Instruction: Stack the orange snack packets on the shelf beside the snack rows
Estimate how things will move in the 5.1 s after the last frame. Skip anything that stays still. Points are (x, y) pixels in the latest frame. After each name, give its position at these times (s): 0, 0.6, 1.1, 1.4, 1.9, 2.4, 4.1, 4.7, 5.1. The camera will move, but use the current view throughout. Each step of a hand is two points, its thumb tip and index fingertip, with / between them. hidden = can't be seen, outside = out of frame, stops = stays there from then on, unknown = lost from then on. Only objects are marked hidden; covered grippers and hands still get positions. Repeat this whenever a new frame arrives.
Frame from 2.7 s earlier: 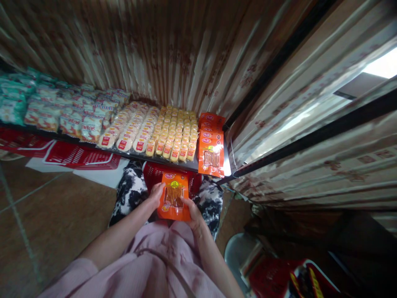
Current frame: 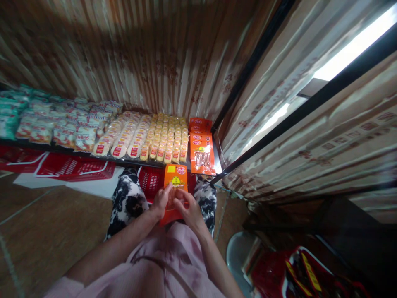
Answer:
orange snack packet: (174, 194) (176, 196) (178, 191) (180, 187) (180, 179) (186, 181) (209, 189) (203, 188) (206, 174)
right hand: (175, 199)/(176, 191) (186, 189)/(185, 191) (190, 184)/(188, 189) (192, 180)/(189, 184) (194, 180)/(189, 182) (200, 182)/(198, 179) (214, 188)/(204, 188) (211, 184)/(204, 186) (215, 180)/(211, 177)

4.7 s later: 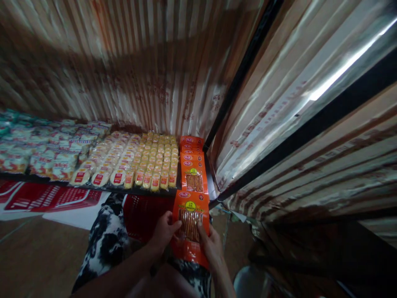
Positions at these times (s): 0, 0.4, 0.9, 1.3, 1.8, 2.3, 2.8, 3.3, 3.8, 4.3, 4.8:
orange snack packet: (191, 225) (195, 206) (192, 200) (192, 196) (194, 189) (194, 186) (193, 187) (193, 186) (194, 184) (193, 182) (194, 180)
left hand: (185, 220)/(177, 220) (188, 205)/(181, 204) (188, 206)/(184, 197) (190, 203)/(190, 197) (189, 194)/(191, 191) (189, 193)/(189, 189) (189, 198)/(188, 186) (191, 206)/(191, 190) (193, 201)/(193, 188) (194, 198)/(192, 186) (194, 196)/(191, 185)
right hand: (199, 221)/(193, 220) (204, 215)/(201, 208) (206, 213)/(203, 209) (207, 209)/(204, 205) (205, 202)/(206, 195) (202, 200)/(202, 195) (200, 201)/(202, 194) (196, 195)/(199, 185) (197, 194)/(200, 183) (198, 192)/(199, 181) (199, 189)/(200, 180)

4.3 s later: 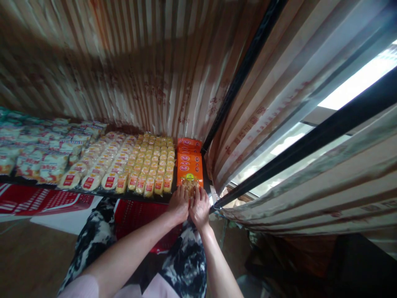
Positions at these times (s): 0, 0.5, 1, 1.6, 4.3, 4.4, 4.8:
left hand: (189, 205)/(188, 192) (189, 202)/(187, 190) (188, 200)/(187, 189) (184, 222)/(189, 209) unknown
right hand: (194, 198)/(196, 187) (195, 195)/(196, 185) (194, 195)/(196, 185) (190, 212)/(195, 199) unknown

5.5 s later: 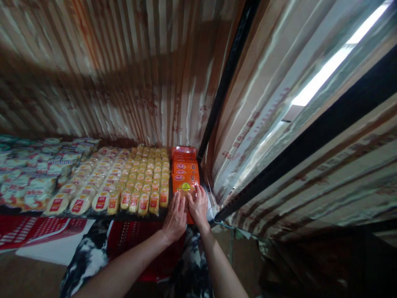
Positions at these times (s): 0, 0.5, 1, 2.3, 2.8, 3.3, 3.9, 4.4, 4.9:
left hand: (182, 213)/(183, 197) (186, 201)/(183, 187) (184, 199)/(178, 182) (184, 192)/(176, 178) (185, 193)/(175, 180) unknown
right hand: (190, 194)/(196, 186) (194, 190)/(199, 183) (195, 185)/(201, 179) (194, 174)/(195, 175) (192, 171)/(192, 174) (193, 171)/(194, 175) stops

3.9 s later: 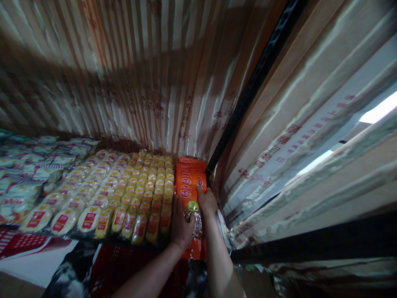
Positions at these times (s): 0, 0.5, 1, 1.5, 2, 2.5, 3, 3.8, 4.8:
left hand: (189, 214)/(181, 197) (189, 214)/(182, 197) (190, 214)/(183, 199) (189, 214)/(183, 199) (190, 214)/(183, 198) (191, 213)/(187, 199) (192, 233)/(190, 213) (191, 230)/(187, 210) (189, 220)/(184, 204)
right hand: (199, 185)/(203, 192) (199, 185)/(203, 193) (200, 186)/(203, 193) (202, 186)/(203, 193) (199, 204)/(200, 195) (200, 206)/(201, 197) stops

